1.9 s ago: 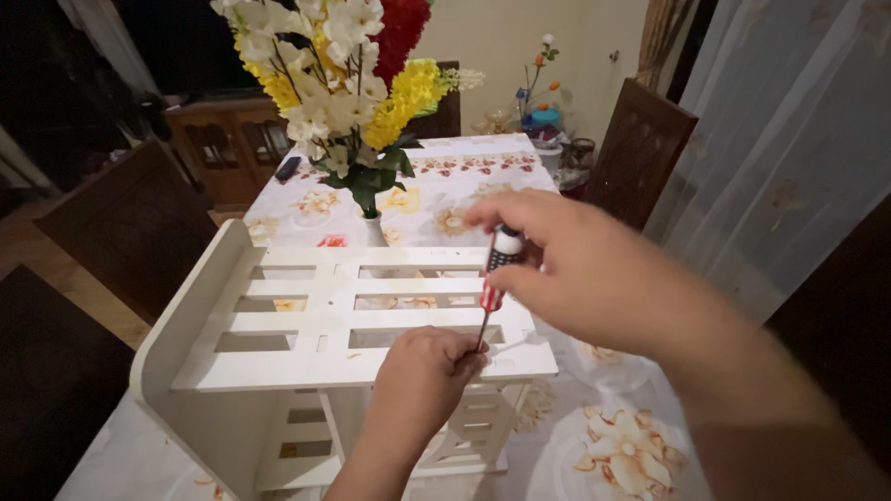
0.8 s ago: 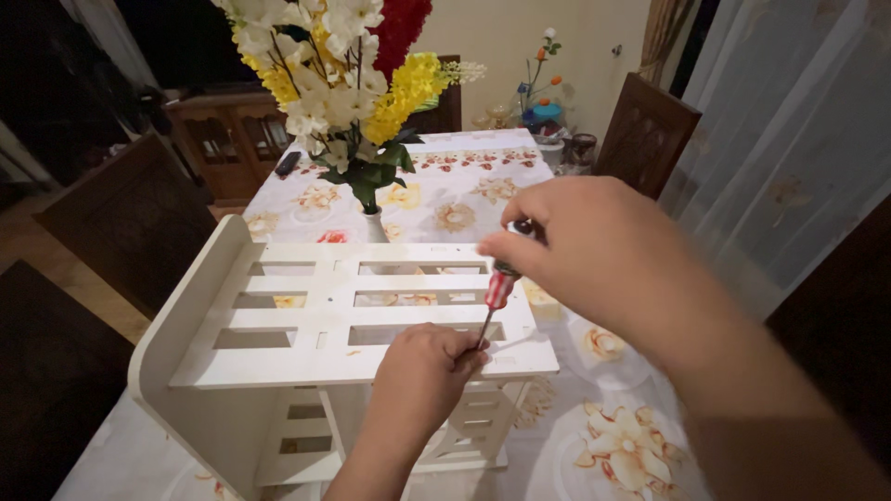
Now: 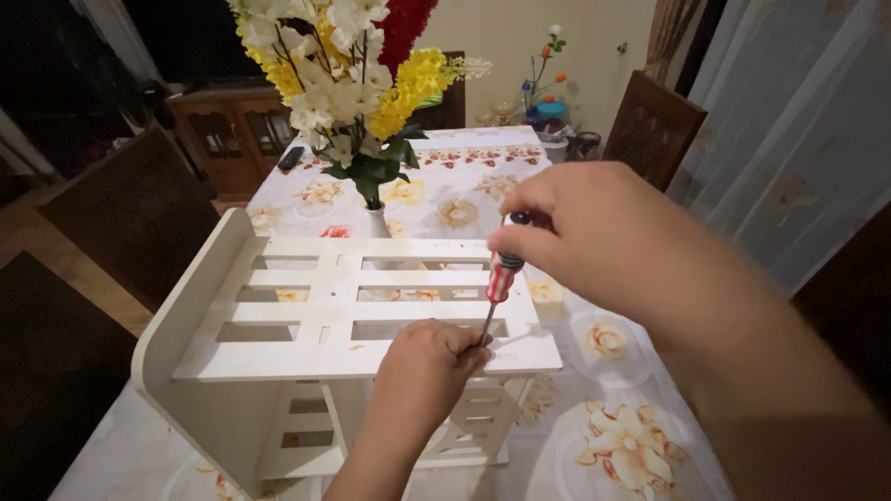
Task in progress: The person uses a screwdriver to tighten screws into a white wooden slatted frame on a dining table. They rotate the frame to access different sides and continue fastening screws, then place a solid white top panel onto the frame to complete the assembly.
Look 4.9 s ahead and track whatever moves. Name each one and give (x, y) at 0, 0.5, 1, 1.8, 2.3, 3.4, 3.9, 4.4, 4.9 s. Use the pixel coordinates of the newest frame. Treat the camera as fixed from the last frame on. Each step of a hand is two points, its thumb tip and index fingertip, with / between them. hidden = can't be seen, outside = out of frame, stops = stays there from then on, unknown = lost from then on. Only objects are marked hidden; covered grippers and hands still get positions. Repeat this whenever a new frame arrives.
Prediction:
flag-patterned screwdriver: (501, 278) (518, 294) (506, 282) (521, 270) (512, 279) (510, 273) (492, 281) (498, 277) (508, 275)
right hand: (495, 244)/(515, 230) (496, 263)/(465, 190) (526, 272)/(495, 228) (534, 268)/(515, 227) (537, 263)/(541, 238) (496, 225)/(522, 193) (482, 251)/(532, 242) (513, 262)/(490, 226) (484, 195)/(558, 245)

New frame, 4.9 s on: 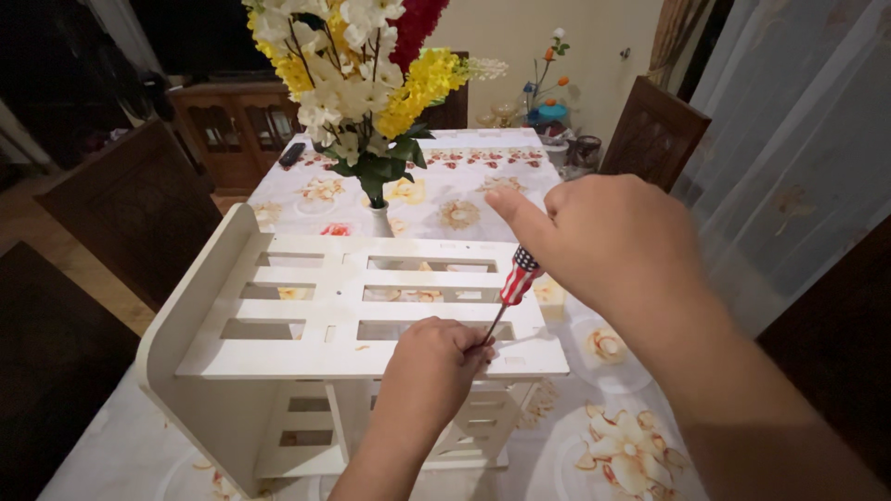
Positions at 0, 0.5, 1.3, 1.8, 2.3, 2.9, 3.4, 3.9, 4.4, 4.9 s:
flag-patterned screwdriver: (518, 283) (505, 284) (520, 276) (519, 284) (517, 283) (524, 283) (518, 285) (524, 286) (523, 289) (478, 194)
left hand: (491, 352)/(485, 346) (489, 352)/(487, 344) (487, 351)/(481, 348) (491, 352)/(485, 346) (491, 353)/(486, 347) (491, 353)/(487, 345) (491, 353)/(487, 347) (491, 354)/(488, 347) (492, 357)/(489, 346) (473, 283)/(468, 280)
right hand: (496, 202)/(569, 254) (525, 271)/(503, 237) (555, 248)/(531, 221) (518, 233)/(588, 256) (503, 241)/(550, 233) (548, 259)/(527, 230) (517, 249)/(576, 281) (551, 265)/(572, 260) (510, 244)/(578, 260) (479, 170)/(475, 130)

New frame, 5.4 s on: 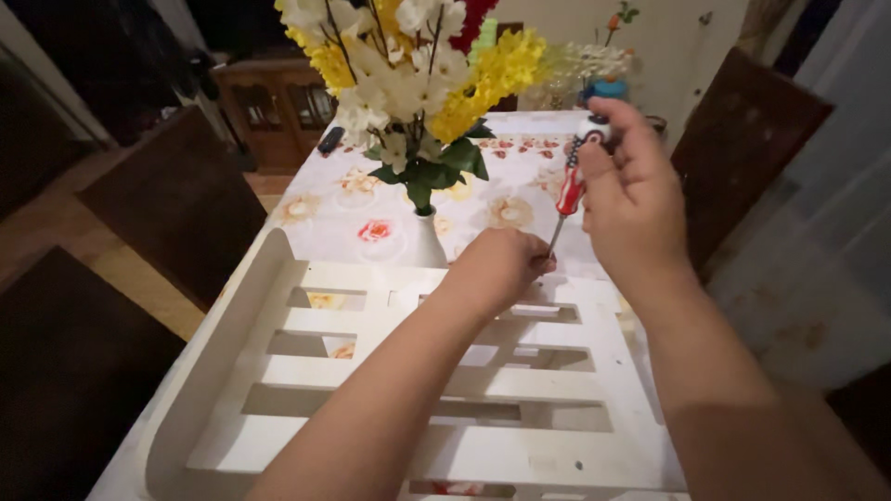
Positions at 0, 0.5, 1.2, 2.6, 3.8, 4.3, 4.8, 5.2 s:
flag-patterned screwdriver: (571, 191) (573, 191) (576, 198) (592, 204) (589, 209) (589, 206) (574, 211) (575, 214)
left hand: (552, 267)/(548, 264) (555, 270)/(551, 269) (548, 282)/(541, 272) (551, 285)/(547, 276) (548, 287)/(541, 277) stops
right hand: (586, 151)/(592, 114) (556, 170)/(597, 115) (584, 171)/(580, 147) (590, 156)/(643, 161) (639, 173)/(583, 182) (595, 158)/(638, 174) (555, 181)/(567, 136) (623, 181)/(577, 178)

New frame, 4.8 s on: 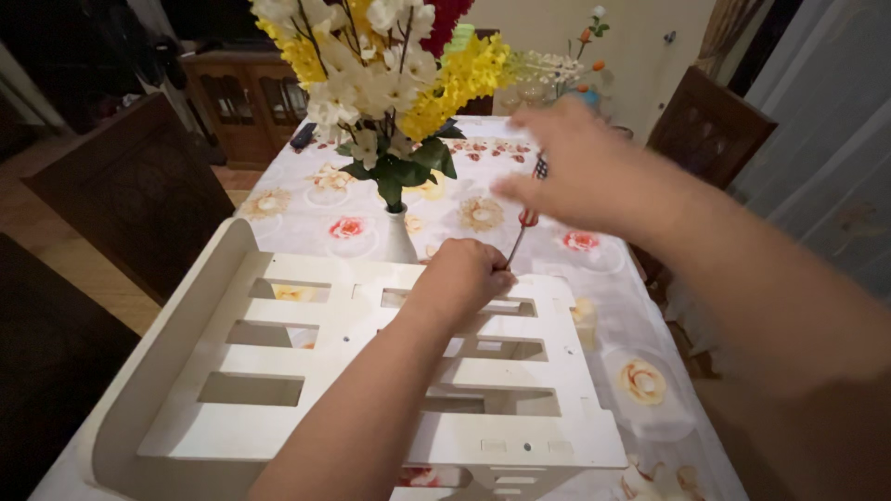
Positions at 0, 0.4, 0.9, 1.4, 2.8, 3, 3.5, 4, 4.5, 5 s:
flag-patterned screwdriver: (530, 209) (532, 211) (536, 198) (533, 177) (527, 203) (532, 199) (536, 197) (530, 192) (529, 196) (536, 199)
right hand: (512, 179)/(524, 137) (574, 181)/(534, 177) (507, 176)/(555, 163) (524, 178)/(559, 159) (538, 174)/(535, 151) (540, 159)/(525, 153) (566, 174)/(536, 164) (529, 145)/(549, 133) (498, 127)/(535, 98) (556, 160)/(522, 154)

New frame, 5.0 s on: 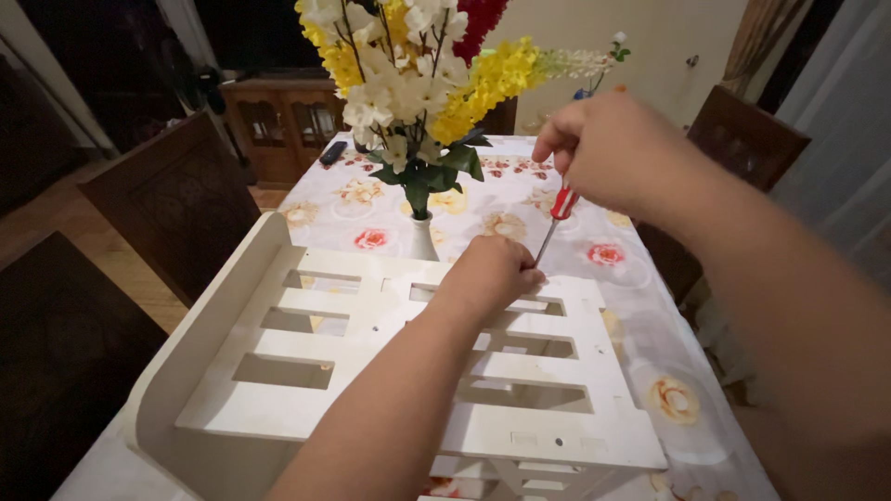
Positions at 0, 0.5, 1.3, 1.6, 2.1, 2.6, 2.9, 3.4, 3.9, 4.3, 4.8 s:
flag-patterned screwdriver: (564, 202) (546, 194) (560, 197) (557, 197) (551, 195) (556, 198) stops
right hand: (584, 163)/(551, 159) (528, 152)/(572, 133) (549, 134)/(609, 136) (535, 148)/(588, 141) (535, 147)/(598, 145) (583, 170)/(556, 136) (557, 151)/(609, 152) (570, 184)/(553, 153) (549, 142)/(610, 153) (601, 171)/(588, 147) (552, 160)/(577, 151)

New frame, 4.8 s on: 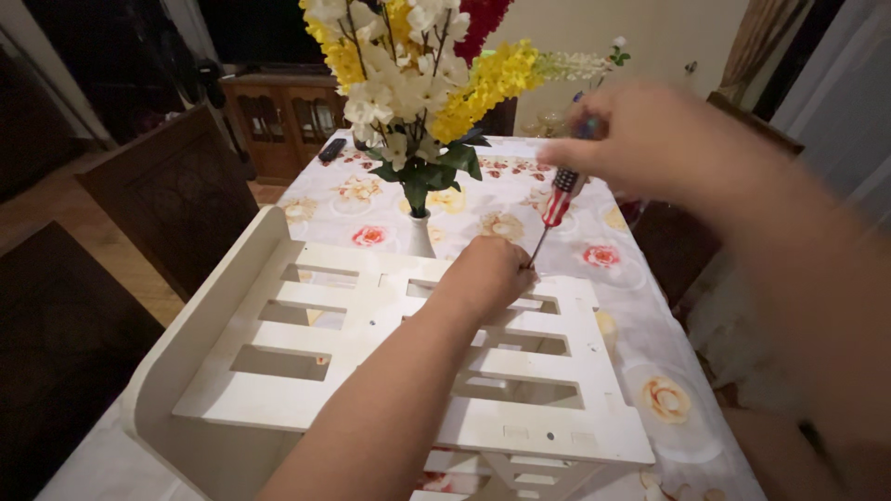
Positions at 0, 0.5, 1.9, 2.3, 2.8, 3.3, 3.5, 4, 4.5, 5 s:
right hand: (553, 160)/(578, 152) (548, 144)/(616, 150) (548, 155)/(604, 167) (543, 182)/(544, 122) (552, 133)/(586, 138) (568, 162)/(592, 169) (545, 135)/(594, 146) (568, 167)/(559, 134) (546, 166)/(569, 123) (548, 138)/(611, 159)

